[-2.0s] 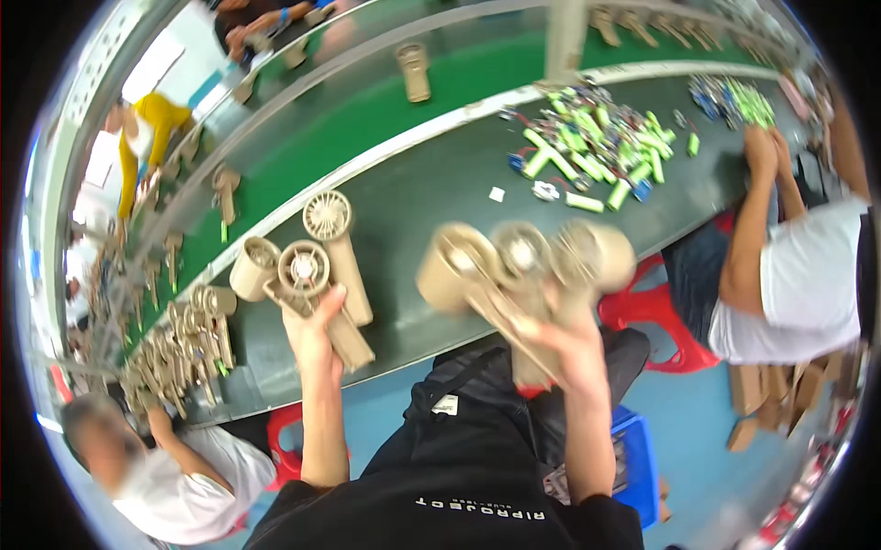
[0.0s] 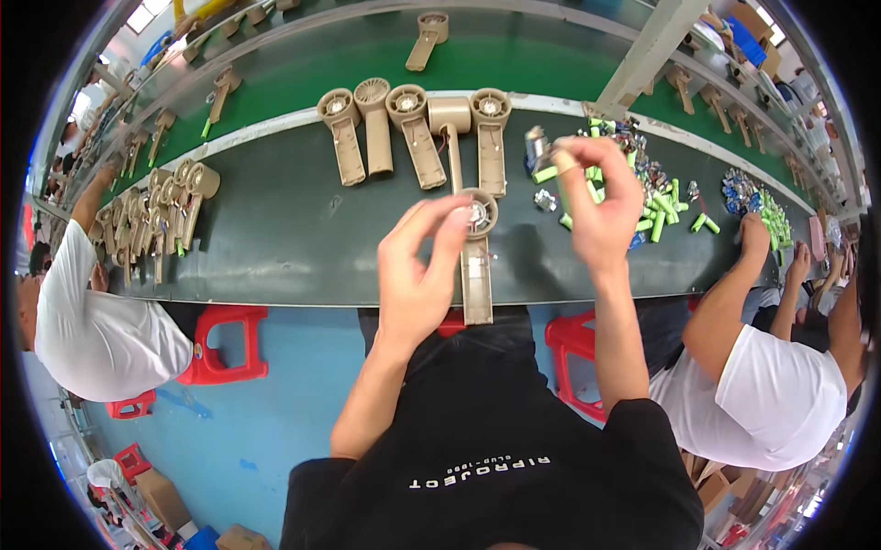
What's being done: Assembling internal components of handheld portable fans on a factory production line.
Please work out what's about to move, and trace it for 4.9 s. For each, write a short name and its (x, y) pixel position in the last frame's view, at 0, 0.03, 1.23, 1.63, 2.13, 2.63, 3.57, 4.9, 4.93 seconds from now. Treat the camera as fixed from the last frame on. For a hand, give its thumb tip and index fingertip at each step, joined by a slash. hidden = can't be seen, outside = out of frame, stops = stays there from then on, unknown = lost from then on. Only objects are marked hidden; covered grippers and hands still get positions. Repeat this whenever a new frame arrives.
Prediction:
beige fan housing: (476, 247) (476, 247) (463, 242) (467, 244) (467, 245) (464, 245) (463, 242) (412, 53) (415, 52)
green battery with circuit board: (541, 155) (531, 185) (462, 251) (442, 275) (447, 277) (447, 279) (447, 277) hidden hidden
left hand: (463, 221)/(462, 198) (471, 220)/(470, 192) (451, 260)/(454, 239) (446, 271)/(442, 240) (451, 272)/(453, 239) (449, 271)/(453, 239) (450, 266)/(452, 235) (422, 13)/(410, 3) (430, 14)/(418, 3)
right hand: (562, 159)/(563, 147) (548, 174)/(547, 162) (472, 255)/(464, 245) (471, 257)/(470, 254) (469, 257)/(468, 251) (467, 257)/(471, 251) (468, 251)/(469, 236) (540, 61)/(553, 68) (539, 61)/(547, 71)

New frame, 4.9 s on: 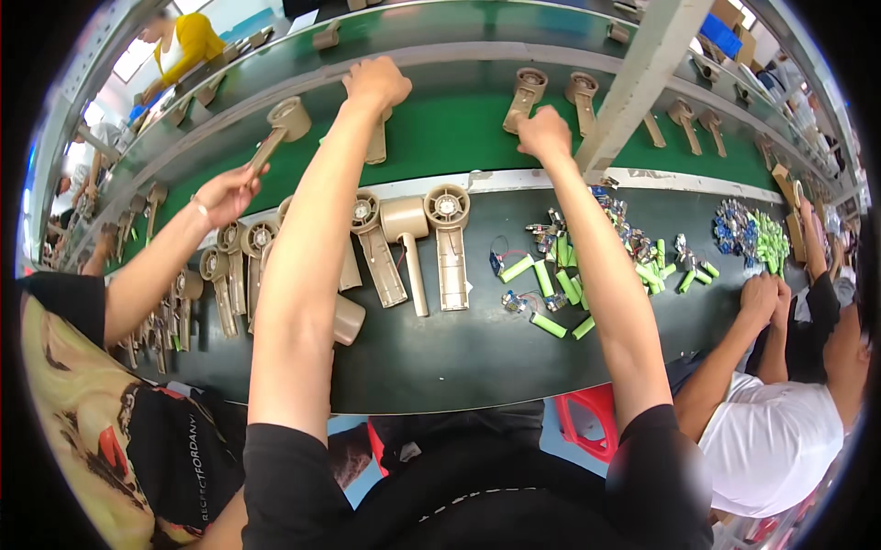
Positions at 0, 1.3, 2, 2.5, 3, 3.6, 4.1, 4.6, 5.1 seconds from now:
beige fan housing: (374, 129) (220, 177) stops
beige fan housing: (526, 96) (431, 370) (431, 370) (427, 370) (424, 370) (423, 373) (418, 374) (416, 369) (397, 346)
green battery with circuit board: hidden (475, 437) (417, 419) (391, 409) (389, 399) (399, 412) (396, 415) (401, 405) (369, 382)
left hand: (383, 84)/(370, 72) (490, 380)/(481, 339) (442, 384)/(439, 377) (419, 381)/(416, 379) (413, 380)/(413, 356) (415, 383)/(414, 359) (412, 380)/(416, 357) (416, 378)/(422, 355) (397, 358)/(386, 311)
right hand: (505, 119)/(517, 127) (517, 361)/(513, 352) (477, 376)/(470, 363) (446, 372)/(434, 360) (438, 369)/(436, 363) (435, 369)/(434, 362) (433, 366)/(434, 362) (434, 362)/(435, 359) (478, 150)/(485, 145)

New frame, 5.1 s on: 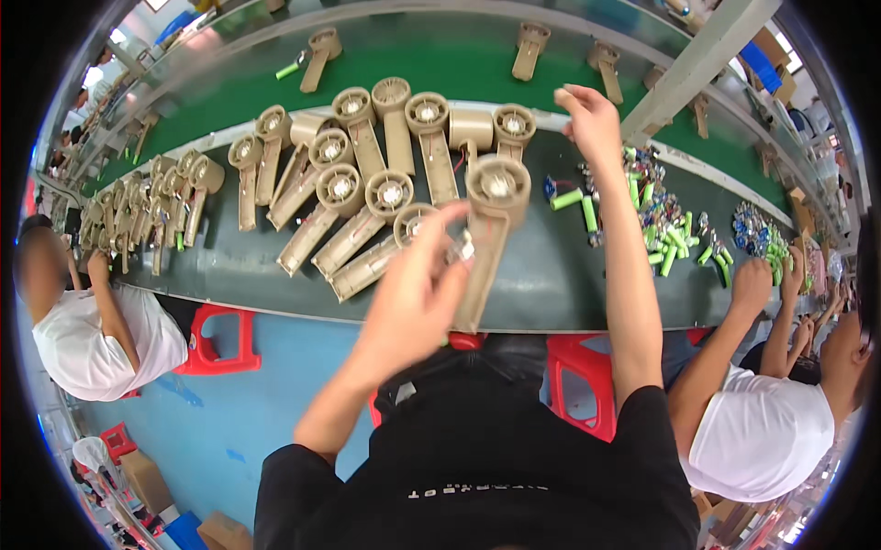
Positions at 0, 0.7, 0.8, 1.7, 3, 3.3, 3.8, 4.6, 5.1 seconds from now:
beige fan housing: (490, 223) (411, 30) (407, 24) (274, 59) stops
green battery with circuit board: (461, 250) (404, 60) (396, 61) (276, 79) stops
beige fan housing: (530, 48) (552, 94) (553, 159) (486, 280) stops
green battery with circuit board: hidden hidden hidden (568, 202) (452, 291) (459, 305) (461, 311) stops
left hand: (458, 259)/(456, 207) (411, 35)/(391, 24) (411, 37)/(398, 24) (500, 255)/(505, 217) (459, 291)/(460, 273) (462, 294)/(464, 267) stops
right hand: (550, 92)/(553, 92) (561, 157)/(555, 157) (564, 236)/(556, 226) (582, 197)/(579, 182) (483, 285)/(482, 275) (480, 287)/(482, 275) (481, 288)/(483, 279) (482, 288)/(485, 276) (486, 280)/(487, 274)

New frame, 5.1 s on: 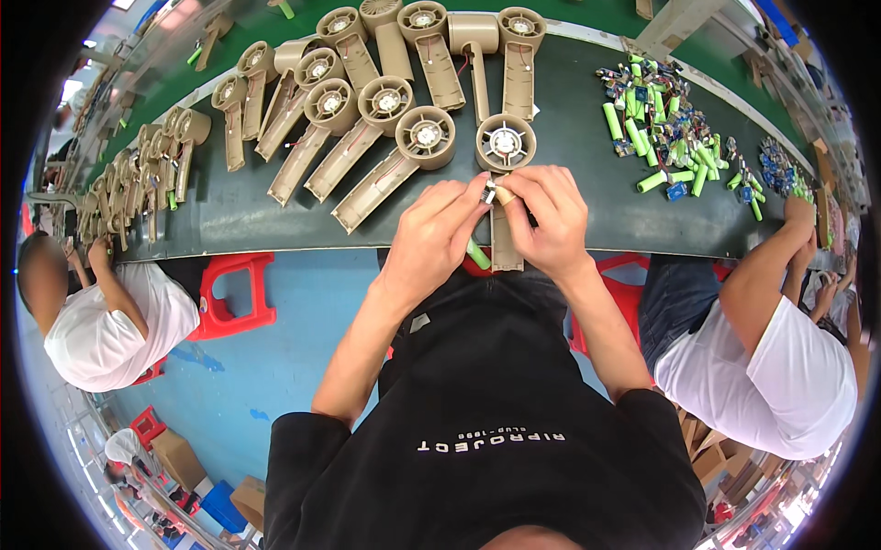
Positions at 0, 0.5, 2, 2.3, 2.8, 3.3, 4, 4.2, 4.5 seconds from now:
beige fan housing: (507, 179) (502, 165) (252, 11) stops
green battery with circuit board: (483, 217) (479, 193) (237, 29) stops
green battery with circuit board: hidden hidden hidden hidden (672, 58) (588, 110) (478, 189) (489, 192) hidden
left hand: (482, 211)/(485, 177) (494, 207)/(485, 173) (535, 169)/(531, 102) (541, 173)/(554, 127) (542, 139)/(539, 97) (491, 182)/(500, 153) (484, 197)/(490, 176) (486, 203)/(493, 173) (493, 203)/(503, 184)
right hand: (504, 191)/(505, 183) (507, 182)/(508, 170) (538, 243)/(530, 236) (605, 73)/(609, 59) (680, 67)/(685, 51) (571, 176)/(570, 158) (520, 197)/(515, 184) stops

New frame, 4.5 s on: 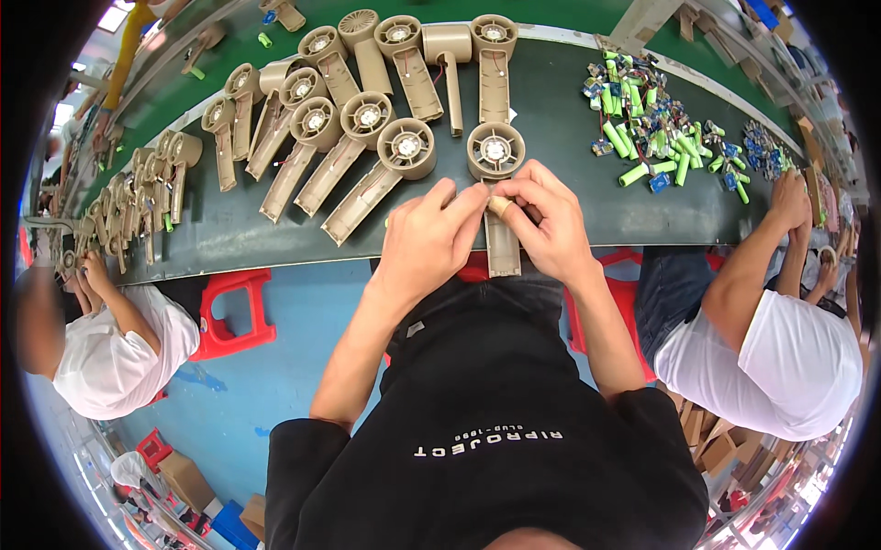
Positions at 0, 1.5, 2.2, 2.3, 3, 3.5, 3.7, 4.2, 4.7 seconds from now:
beige fan housing: (498, 186) (494, 184) (491, 184) (491, 184) (535, 45) outside outside stops
green battery with circuit board: hidden (479, 194) (481, 197) (482, 197) (535, 97) outside stops
beige fan housing: outside outside outside outside outside outside outside (523, 83) (563, 167)
left hand: (472, 207)/(480, 187) (478, 212)/(476, 176) (475, 214)/(479, 178) (474, 216)/(481, 180) (542, 116)/(540, 99) outside (319, 8)/(308, 15) (474, 147)/(460, 153) (514, 175)/(490, 164)
right hand: (498, 201)/(496, 190) (497, 194)/(499, 185) (495, 196)/(497, 187) (496, 196)/(496, 188) (569, 154)/(587, 116) outside outside (612, 73)/(602, 56) (657, 67)/(661, 57)

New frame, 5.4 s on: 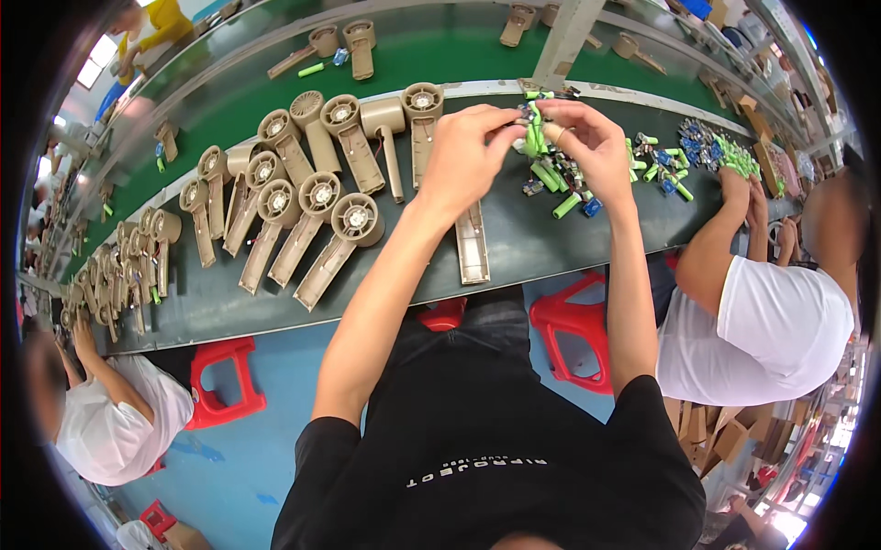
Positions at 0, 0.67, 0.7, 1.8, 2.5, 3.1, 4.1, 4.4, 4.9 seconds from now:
beige fan housing: (469, 231) (469, 231) (469, 231) (469, 231) (469, 231) (475, 202) (469, 207) stops
green battery with circuit board: (531, 126) (518, 141) (518, 142) (525, 146) (449, 192) (443, 224) (452, 220) stops
left hand: (519, 128)/(518, 113) (507, 134)/(504, 123) (513, 141)/(512, 129) (516, 163)/(519, 153) (428, 156)/(439, 141) (467, 218)/(462, 216) (453, 233)/(451, 207) stops
right hand: (546, 134)/(543, 115) (549, 145)/(541, 132) (548, 145)/(541, 134) (552, 134)/(551, 113) (602, 126)/(610, 114) (482, 230)/(476, 210) (468, 217)/(468, 208) stops

